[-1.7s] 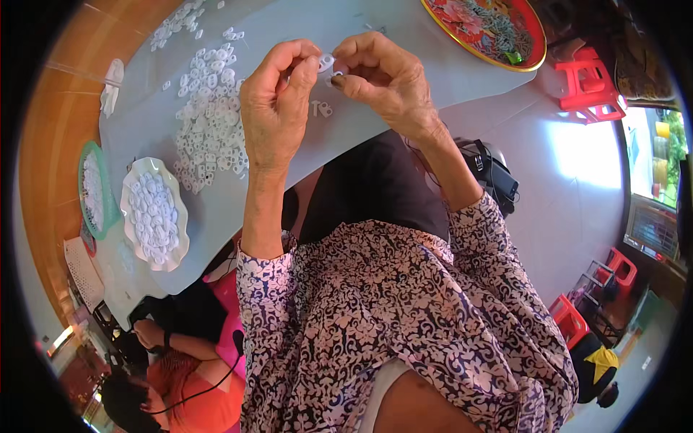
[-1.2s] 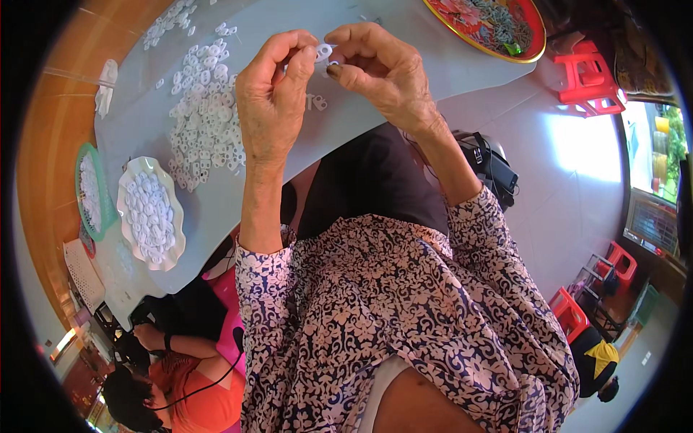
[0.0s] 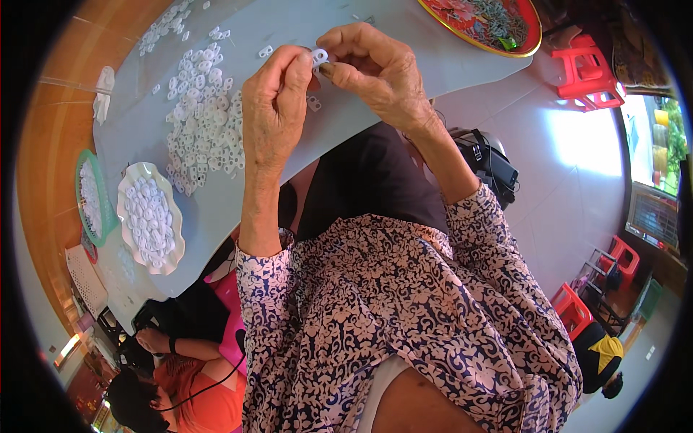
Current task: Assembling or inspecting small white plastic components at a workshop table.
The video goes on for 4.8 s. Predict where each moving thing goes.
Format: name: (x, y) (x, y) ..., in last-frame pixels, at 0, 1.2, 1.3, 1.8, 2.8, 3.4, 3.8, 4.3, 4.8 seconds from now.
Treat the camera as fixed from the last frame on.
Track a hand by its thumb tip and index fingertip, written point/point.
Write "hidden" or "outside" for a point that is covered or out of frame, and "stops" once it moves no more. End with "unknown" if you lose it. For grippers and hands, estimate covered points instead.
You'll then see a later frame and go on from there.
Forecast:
white plastic clip half: (319, 56) (314, 63) (315, 64) (323, 72) (319, 72) (324, 80) (325, 81) (328, 83) (319, 73)
white plastic clip half: (324, 67) (320, 74) (320, 75) (325, 80) (320, 78) (324, 86) (326, 86) hidden hidden
left hand: (307, 53)/(313, 61) (301, 56)/(307, 72) (302, 56)/(307, 73) (309, 67)/(308, 86) (309, 64)/(311, 80) (308, 68)/(307, 91) (310, 71)/(307, 95) (316, 71)/(317, 95) (306, 68)/(314, 84)
right hand: (330, 69)/(323, 47) (315, 93)/(310, 54) (315, 93)/(310, 55) (315, 94)/(315, 67) (321, 88)/(313, 62) (314, 103)/(319, 74) (316, 102)/(327, 77) (320, 94)/(330, 80) (329, 78)/(316, 65)

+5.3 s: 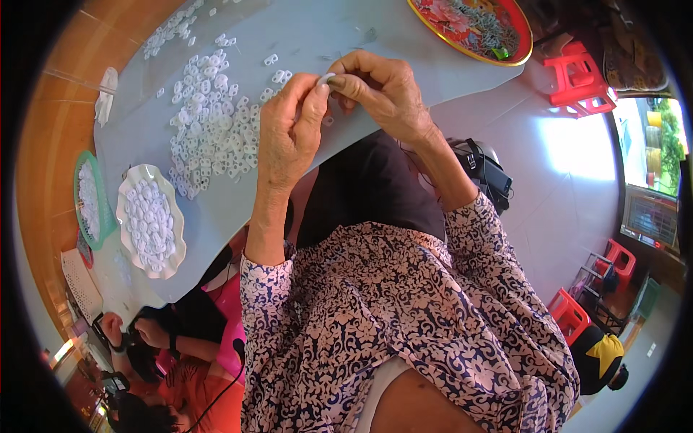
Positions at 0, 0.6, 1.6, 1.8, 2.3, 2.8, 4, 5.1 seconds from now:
white plastic clip half: (326, 78) (329, 42) hidden hidden hidden hidden hidden hidden
white plastic clip half: hidden hidden (232, 84) (241, 82) (282, 81) hidden hidden hidden
white plastic clip half: hidden hidden hidden hidden hidden hidden (244, 89) (300, 92)
left hand: (323, 82)/(327, 91) (303, 98)/(311, 102) (325, 125)/(333, 126) (323, 126)/(328, 124) (306, 127)/(313, 126) (312, 133)/(320, 135) (292, 123)/(311, 134) (295, 99)/(299, 99)
right hand: (334, 80)/(331, 82) (335, 37)/(332, 36) (237, 77)/(228, 75) (246, 81)/(239, 77) (292, 79)/(285, 72) (238, 106)/(223, 109) (254, 87)/(250, 79) (308, 90)/(304, 90)

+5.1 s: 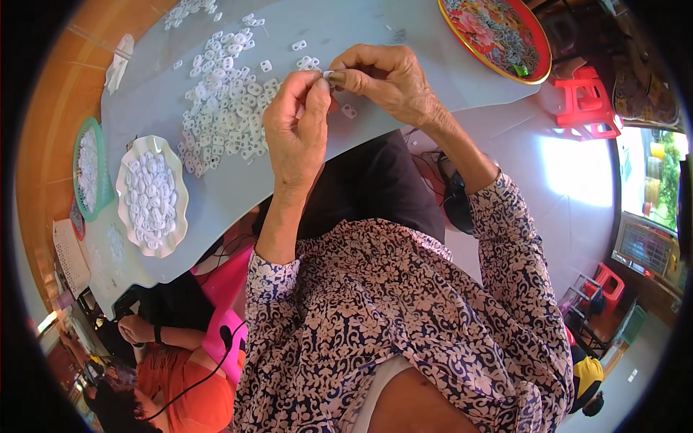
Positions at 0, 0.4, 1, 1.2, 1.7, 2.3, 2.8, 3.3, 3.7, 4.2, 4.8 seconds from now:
white plastic clip half: (329, 76) (328, 86) (323, 90) (328, 88) (319, 90) (322, 92) (333, 90) (344, 85) (346, 88) stops
left hand: (324, 81)/(327, 83) (314, 85)/(326, 99) (322, 90)/(317, 86) (328, 93)/(325, 89) (317, 95)/(325, 91) (318, 96)/(325, 91) (328, 93)/(334, 97) (342, 86)/(345, 94) (342, 88)/(345, 95) (350, 96)/(348, 106) (348, 95)/(347, 98)
right hand: (337, 76)/(332, 75) (342, 89)/(326, 76) (335, 91)/(327, 85) (341, 87)/(334, 82) (335, 30)/(333, 29) (323, 37)/(328, 31) (352, 70)/(346, 64) (355, 69)/(349, 60) (355, 75)/(346, 72) (349, 80)/(352, 85) (352, 79)/(353, 83)

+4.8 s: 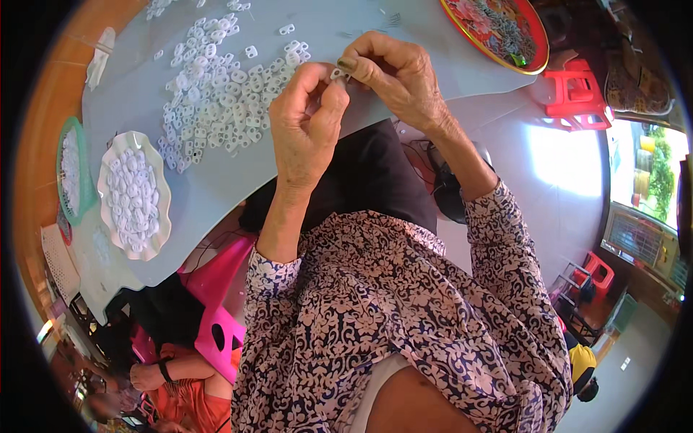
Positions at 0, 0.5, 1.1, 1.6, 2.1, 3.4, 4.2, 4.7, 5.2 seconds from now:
white plastic clip half: (339, 75) (335, 74) (337, 69) (357, 52) (352, 56) (371, 45) (356, 52) (358, 52) (353, 59)
white plastic clip half: hidden hidden hidden hidden hidden (350, 56) (334, 51) (338, 54) (340, 48)
left hand: (340, 80)/(339, 83) (332, 79)/(336, 82) (334, 78)/(339, 77) (262, 52)/(271, 54) (287, 66)/(288, 51) (344, 53)/(337, 58) (322, 47)/(326, 40) (326, 47)/(332, 48) (327, 41)/(332, 36)
right hand: (344, 63)/(345, 68) (345, 63)/(343, 68) (346, 67)/(346, 70) (365, 57)/(355, 53) (361, 57)/(350, 53) (385, 42)/(368, 44) (361, 54)/(352, 49) (360, 56)/(353, 43) (355, 65)/(352, 44)

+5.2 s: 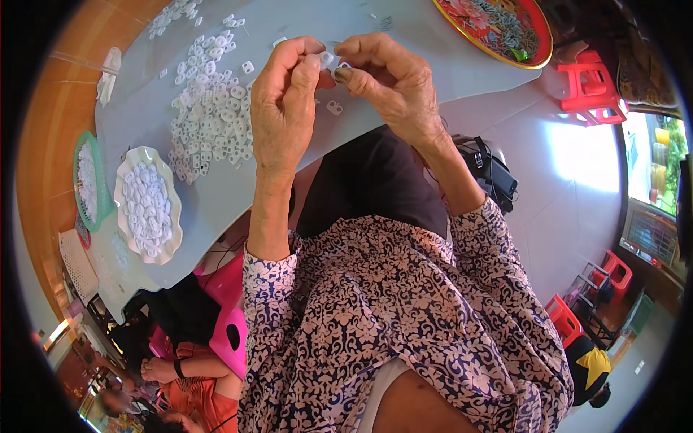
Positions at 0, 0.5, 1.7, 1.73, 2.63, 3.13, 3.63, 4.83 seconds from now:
white plastic clip half: (343, 68) (343, 69) (340, 72) (340, 72) (338, 70) (340, 77) (346, 78) (344, 40)
white plastic clip half: (328, 60) (330, 57) (341, 62) (341, 62) (334, 58) (339, 68) (346, 74) (343, 36)
left hand: (313, 55)/(320, 48) (318, 54)/(320, 36) (329, 55)/(330, 72) (328, 55)/(330, 71) (324, 55)/(328, 69) (327, 58)/(328, 76) (330, 64)/(330, 85) (314, 67)/(323, 83)
right hand: (345, 74)/(341, 53) (345, 74)/(342, 49) (346, 76)/(342, 51) (346, 76)/(342, 51) (345, 77)/(342, 48) (334, 87)/(336, 57) (339, 86)/(349, 69) (355, 38)/(349, 29)

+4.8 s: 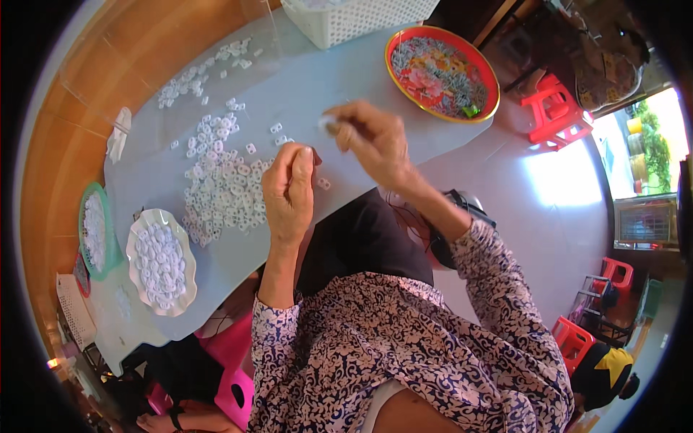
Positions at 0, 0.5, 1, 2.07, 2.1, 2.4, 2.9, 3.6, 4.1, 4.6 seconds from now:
white plastic clip half: hidden hidden hidden hidden hidden hidden hidden (325, 152) (327, 150) (310, 145)
left hand: (307, 148)/(314, 160) (247, 172)/(266, 181) (280, 168)/(295, 177) (298, 170)/(304, 170) (296, 170)/(303, 170) (301, 166)/(300, 162) (317, 171)/(315, 159) (321, 153)/(317, 145) (322, 149)/(320, 143) (304, 146)/(309, 144)
right hand: (336, 122)/(331, 113) (315, 39)/(315, 37) (327, 167)/(326, 161) (325, 123)/(321, 120) (325, 127)/(320, 124) (333, 143)/(326, 136) (339, 151)/(325, 134) (336, 155)/(325, 142) (339, 151)/(330, 145) (343, 138)/(337, 134)

